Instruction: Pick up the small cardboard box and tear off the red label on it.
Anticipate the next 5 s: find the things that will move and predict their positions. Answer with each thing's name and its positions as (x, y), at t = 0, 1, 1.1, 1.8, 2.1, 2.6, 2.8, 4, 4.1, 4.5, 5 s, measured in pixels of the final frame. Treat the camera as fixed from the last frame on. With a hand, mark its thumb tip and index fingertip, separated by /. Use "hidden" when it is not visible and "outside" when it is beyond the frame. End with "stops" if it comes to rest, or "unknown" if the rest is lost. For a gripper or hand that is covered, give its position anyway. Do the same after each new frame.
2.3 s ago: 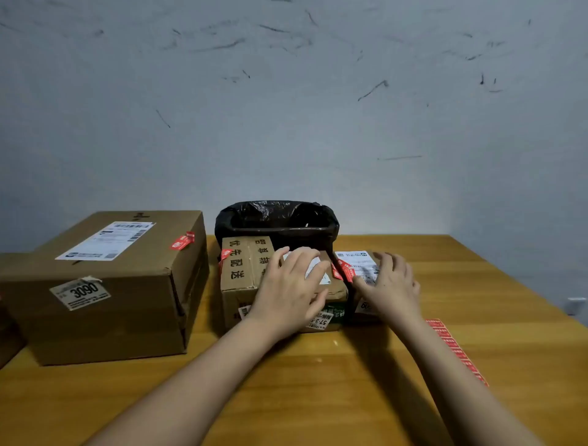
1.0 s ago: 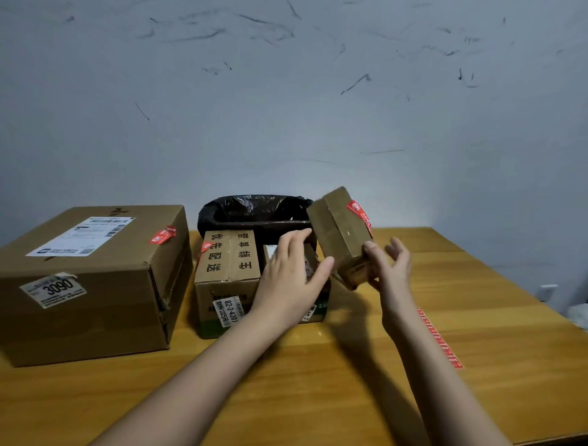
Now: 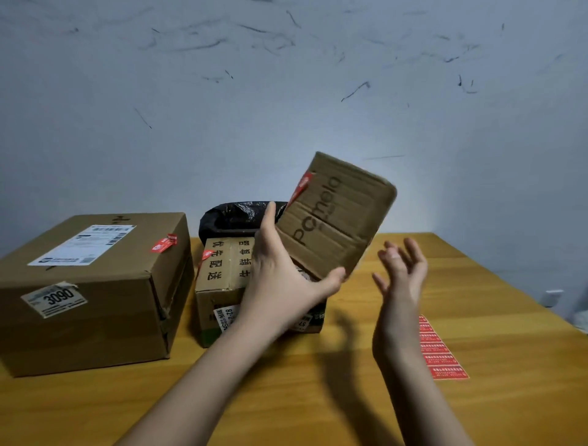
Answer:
small Pomelo cardboard box: (334, 217) (334, 251) (332, 247) (327, 235) (322, 220) (343, 211) (362, 209) (323, 251) (327, 248) stops
flat red label: (301, 186) (301, 186) (301, 186) (301, 186) (301, 186) (301, 186) (301, 186) (301, 186) (301, 186) (301, 186) (326, 250)
left hand: (346, 273)/(272, 199) (302, 294)/(295, 233) (306, 294)/(295, 233) (316, 286)/(338, 266) (313, 275)/(324, 240) (326, 268)/(349, 244) (349, 305)/(359, 257) (284, 269)/(276, 203) (285, 266)/(272, 200) (287, 274)/(271, 198) (292, 232)/(298, 217)
right hand: (391, 253)/(402, 232) (365, 241)/(382, 199) (378, 237)/(389, 202) (384, 217)/(391, 196) (344, 253)/(380, 238) (333, 260)/(365, 241) (329, 263)/(392, 230) (381, 258)/(387, 191) (370, 273)/(377, 207) (359, 285)/(374, 213) (354, 285)/(383, 214)

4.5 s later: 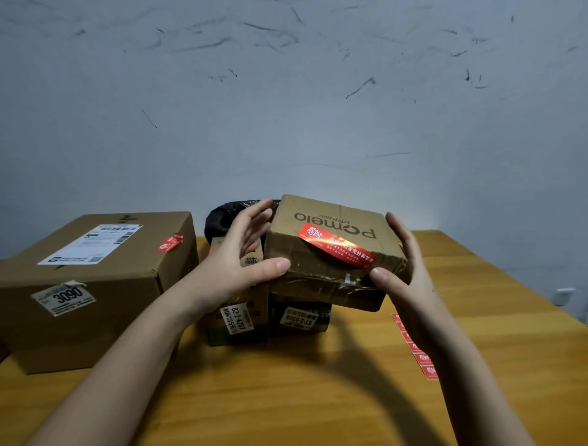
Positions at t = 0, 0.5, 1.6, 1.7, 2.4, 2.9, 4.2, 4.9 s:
small Pomelo cardboard box: (334, 251) (335, 249) (340, 259) (345, 259) (355, 260) (359, 266) (381, 269) (283, 363)
flat red label: (336, 246) (333, 249) (341, 243) (347, 243) (358, 239) (361, 239) (354, 200) (235, 282)
left hand: (294, 272)/(276, 197) (298, 231)/(304, 216) (307, 221)/(302, 221) (310, 220)/(304, 220) (330, 215)/(319, 215) (334, 214)/(320, 212) (315, 204)/(312, 200) (214, 283)/(209, 280)
right hand: (366, 284)/(382, 211) (362, 284)/(391, 212) (368, 273)/(392, 221) (371, 271)/(395, 221) (384, 265)/(406, 225) (387, 263)/(405, 230) (436, 259)/(408, 254) (316, 294)/(306, 313)

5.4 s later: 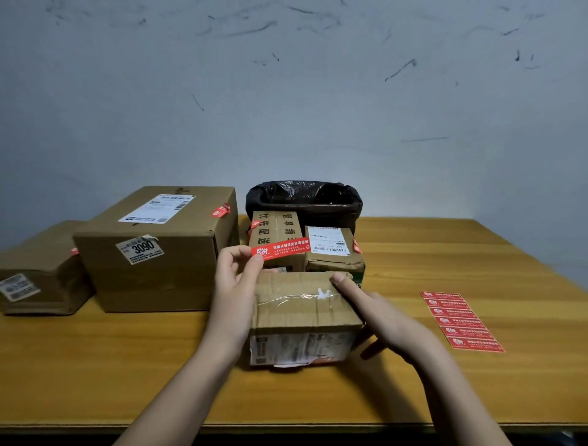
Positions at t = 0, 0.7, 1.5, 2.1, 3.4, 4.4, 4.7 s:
flat red label: (280, 249) (286, 257) (302, 255) (302, 260) (298, 295) stops
left hand: (259, 252)/(259, 251) (266, 256)/(265, 254) (270, 245)/(274, 251) (273, 249)/(276, 258) (278, 281)/(267, 288) (277, 283)/(262, 286) (261, 277)/(258, 276)
right hand: (334, 271)/(327, 302) (327, 275)/(339, 309) (346, 242)/(331, 260) (329, 252)/(338, 255) (316, 279)/(330, 289) (318, 284)/(330, 284) (326, 281)/(327, 277)

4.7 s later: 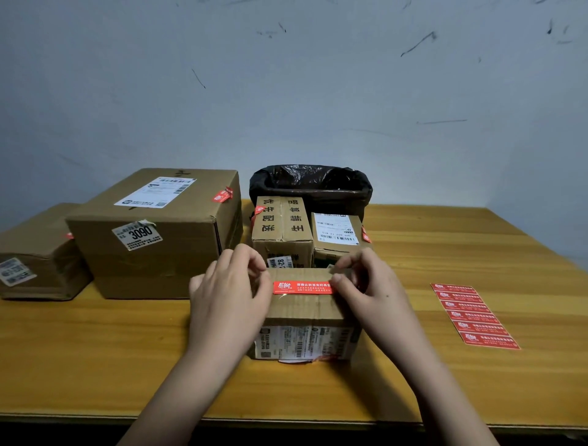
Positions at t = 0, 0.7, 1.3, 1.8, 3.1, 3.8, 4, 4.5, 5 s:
small Pomelo cardboard box: (306, 314) (306, 314) (306, 314) (304, 314) (328, 239) (317, 226) (313, 222) (310, 222) (307, 226)
creased red label: (328, 225) (328, 225) (328, 225) (328, 225) (328, 225) (328, 225) (328, 225) (322, 227) (318, 234)
left hand: (265, 267)/(262, 266) (301, 320)/(302, 285) (284, 320)/(285, 286) (293, 332)/(281, 258) (297, 226)/(274, 223) (277, 214)/(272, 212) (274, 210)/(270, 209) (279, 207)/(261, 210) (278, 211)/(257, 207)
right hand: (334, 272)/(336, 268) (323, 315)/(319, 279) (335, 316)/(327, 287) (316, 330)/(334, 253) (371, 225)/(371, 218) (362, 225)/(353, 212) (351, 232)/(348, 214) (352, 233)/(352, 232) (349, 240)/(348, 240)

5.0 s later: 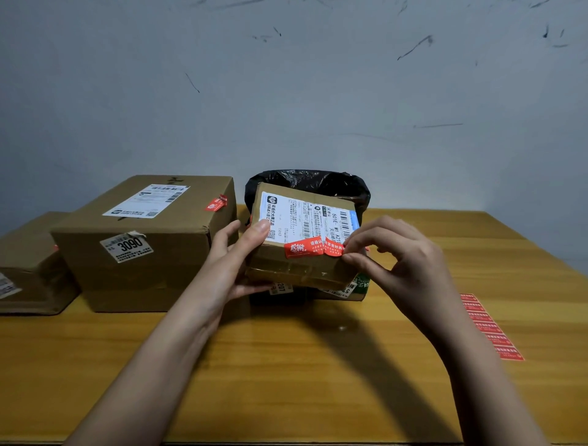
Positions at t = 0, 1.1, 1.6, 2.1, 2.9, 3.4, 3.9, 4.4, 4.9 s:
small Pomelo cardboard box: (303, 236) (304, 233) (304, 234) (304, 234) (309, 241) (301, 239) (299, 240) (293, 246) (288, 250)
creased red label: (315, 246) (318, 242) (322, 246) (325, 257) (348, 254) (363, 252) (380, 250) (351, 195) (334, 209)
left hand: (273, 223)/(252, 217) (270, 219)/(252, 220) (269, 227)/(248, 218) (274, 228)/(253, 219) (279, 221)/(259, 226) (264, 218)/(261, 224) (244, 213)/(268, 219) (239, 213)/(269, 227) (232, 208)/(263, 223)
right hand: (347, 253)/(347, 252) (340, 250)/(346, 226) (338, 260)/(329, 225) (316, 249)/(320, 247) (327, 252)/(323, 257) (325, 252)/(346, 221) (330, 257)/(380, 220) (315, 289)/(358, 205) (324, 288)/(346, 212)

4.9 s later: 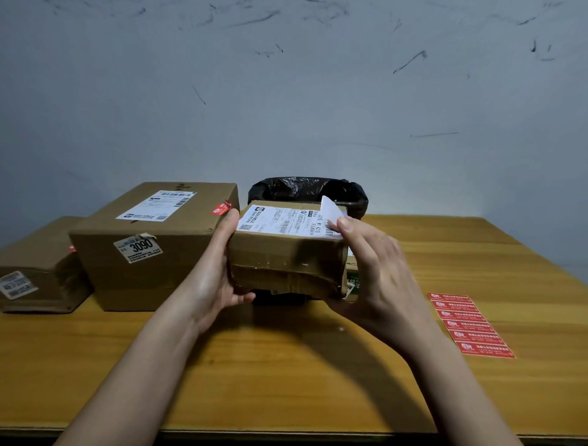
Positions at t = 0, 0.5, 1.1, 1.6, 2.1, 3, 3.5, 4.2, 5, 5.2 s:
small Pomelo cardboard box: (288, 249) (289, 254) (301, 301) (309, 318) (302, 321) stops
creased red label: (331, 211) (358, 207) (368, 210) (352, 234) (343, 241) (312, 243) (302, 220) (297, 210) (301, 210) (306, 192)
left hand: (237, 211)/(265, 225) (270, 302)/(258, 186) (274, 326)/(271, 225) (284, 329)/(276, 245) (285, 332)/(272, 251) (315, 229)/(313, 220) (303, 208)/(300, 204) (298, 201)/(295, 199) (309, 206)/(304, 203) (314, 191)/(308, 187)
right hand: (322, 285)/(341, 214) (318, 295)/(360, 193) (368, 238)/(361, 203) (359, 238)/(351, 225) (347, 242)/(343, 232) (310, 249)/(312, 229) (306, 227)/(300, 208) (303, 220)/(308, 211) (305, 210)/(311, 200) (309, 194)/(309, 186)

